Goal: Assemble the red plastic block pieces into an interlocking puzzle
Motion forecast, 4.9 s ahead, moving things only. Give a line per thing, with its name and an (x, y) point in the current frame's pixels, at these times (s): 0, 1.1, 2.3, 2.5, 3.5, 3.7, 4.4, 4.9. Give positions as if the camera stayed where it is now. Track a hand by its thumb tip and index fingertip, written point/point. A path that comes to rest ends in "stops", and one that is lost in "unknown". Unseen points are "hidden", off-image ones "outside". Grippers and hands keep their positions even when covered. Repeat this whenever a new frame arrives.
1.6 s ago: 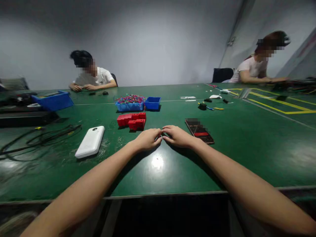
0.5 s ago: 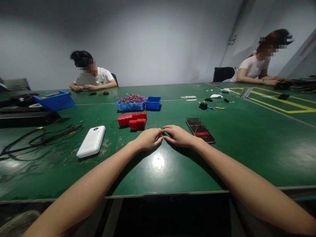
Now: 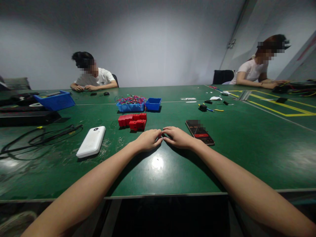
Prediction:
red U-shaped block with holes: (142, 122) (142, 120) (160, 127) (165, 127) (166, 129) stops
left hand: (162, 139)/(160, 139) (155, 129)/(153, 121) (161, 136)/(162, 129) (164, 135)/(165, 130) (164, 129)/(164, 133) (165, 129)/(164, 133) (162, 126)/(163, 132) (162, 126)/(163, 131)
right hand: (164, 139)/(160, 135) (164, 139)/(160, 135) (168, 129)/(168, 133) (168, 124)/(170, 134) (164, 128)/(167, 131) stops

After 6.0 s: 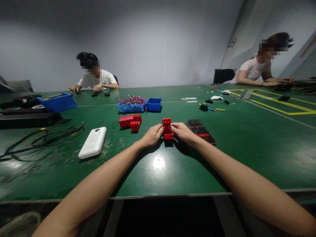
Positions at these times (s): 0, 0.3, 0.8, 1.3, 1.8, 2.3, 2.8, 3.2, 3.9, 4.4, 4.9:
red U-shaped block with holes: (168, 129) (167, 130) (167, 130) (168, 129) (167, 130) (168, 125) (167, 126) (168, 124) (168, 124) (165, 124) (164, 124)
left hand: (164, 127)/(166, 131) (164, 128)/(165, 131) (164, 127)/(165, 131) (164, 127)/(165, 132) (163, 127)/(166, 131) (166, 126)/(166, 131) (171, 139)/(168, 125) (170, 135)/(168, 127) (162, 120)/(162, 120) (160, 119)/(158, 119) (163, 129)/(159, 122)
right hand: (165, 127)/(168, 132) (164, 128)/(168, 131) (165, 127)/(167, 131) (165, 129)/(165, 131) (166, 130)/(165, 131) (166, 125)/(167, 127) (165, 127)/(166, 126) (166, 124)/(169, 118) (167, 123)/(169, 123) stops

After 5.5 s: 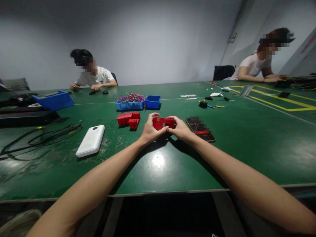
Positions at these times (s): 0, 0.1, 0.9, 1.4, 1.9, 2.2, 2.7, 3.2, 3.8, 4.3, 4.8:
red U-shaped block with holes: (163, 123) (165, 124) (169, 128) (168, 127) (167, 129) (167, 130) (165, 123) (167, 120) (167, 121) (164, 122) (161, 127)
left hand: (168, 128)/(159, 116) (169, 131)/(162, 116) (172, 136)/(172, 121) (167, 134)/(168, 121) (163, 136)/(165, 124) (166, 138)/(167, 124) (166, 124)/(162, 121) (165, 125)/(161, 118) (164, 128)/(161, 121) (163, 127)/(161, 121) (163, 130)/(161, 123)
right hand: (166, 129)/(166, 120) (167, 131)/(166, 120) (166, 132)/(165, 128) (165, 132)/(165, 126) (164, 137)/(162, 130) (164, 137)/(162, 131) (167, 129)/(167, 121) (167, 126)/(168, 117) (170, 126)/(169, 116) (164, 126)/(165, 116) (164, 132)/(161, 123)

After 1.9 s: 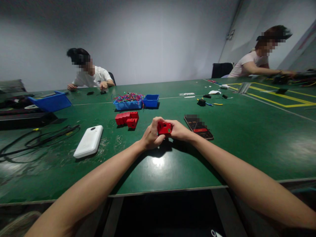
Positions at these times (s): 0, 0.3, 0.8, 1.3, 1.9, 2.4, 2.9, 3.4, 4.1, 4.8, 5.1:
red U-shaped block with holes: (165, 128) (166, 129) (163, 122) (165, 119) (166, 120) (162, 121) (160, 126) (158, 125) (160, 124) (163, 123) (164, 122)
left hand: (162, 135)/(163, 123) (164, 137)/(165, 122) (164, 123)/(160, 120) (163, 124)/(160, 117) (163, 127)/(160, 120) (162, 126)/(159, 120) (162, 129)/(160, 122) (160, 129)/(153, 114) (155, 127)/(155, 118) (159, 127)/(156, 117) (159, 128)/(158, 115)
right hand: (162, 136)/(161, 129) (163, 136)/(161, 130) (165, 127)/(165, 120) (166, 125)/(167, 116) (168, 124)/(167, 115) (162, 125)/(163, 115) (163, 131)/(160, 122) (161, 132)/(160, 125) (169, 128)/(167, 121) stops

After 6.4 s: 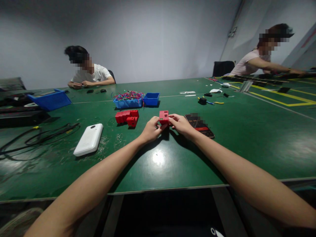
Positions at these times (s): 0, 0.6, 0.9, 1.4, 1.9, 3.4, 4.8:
red U-shaped block with holes: (164, 118) (167, 119) (169, 123) (168, 124) (166, 123) stops
left hand: (166, 125)/(166, 122) (163, 123)/(165, 121) (165, 126)/(169, 124) (161, 128)/(170, 125) (164, 123)/(164, 128) (161, 121)/(163, 126) (122, 115)/(123, 107)

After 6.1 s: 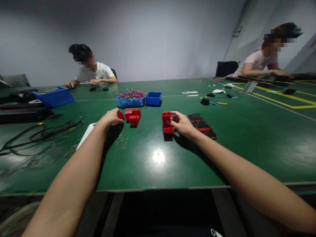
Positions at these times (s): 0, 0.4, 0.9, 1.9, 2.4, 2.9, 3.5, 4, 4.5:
red U-shaped block with holes: (167, 123) (167, 123) (166, 125) (163, 128) (163, 128) (164, 126) (164, 124) stops
red notched puzzle block: (120, 115) (117, 103) (151, 114) (158, 124) (157, 129) (159, 125) (172, 121) stops
left hand: (124, 121)/(121, 116) (122, 107)/(118, 102) (157, 114)/(151, 111) (161, 122)/(161, 113) (159, 115)/(165, 116) (169, 140)/(167, 118) (170, 138)/(165, 116) stops
right hand: (166, 121)/(167, 114) (166, 123)/(166, 115) (165, 125)/(164, 119) (163, 127)/(162, 125) (164, 128)/(163, 126) (165, 124)/(165, 123) (172, 119)/(173, 113) (173, 116)/(177, 111) (172, 119)/(174, 115)

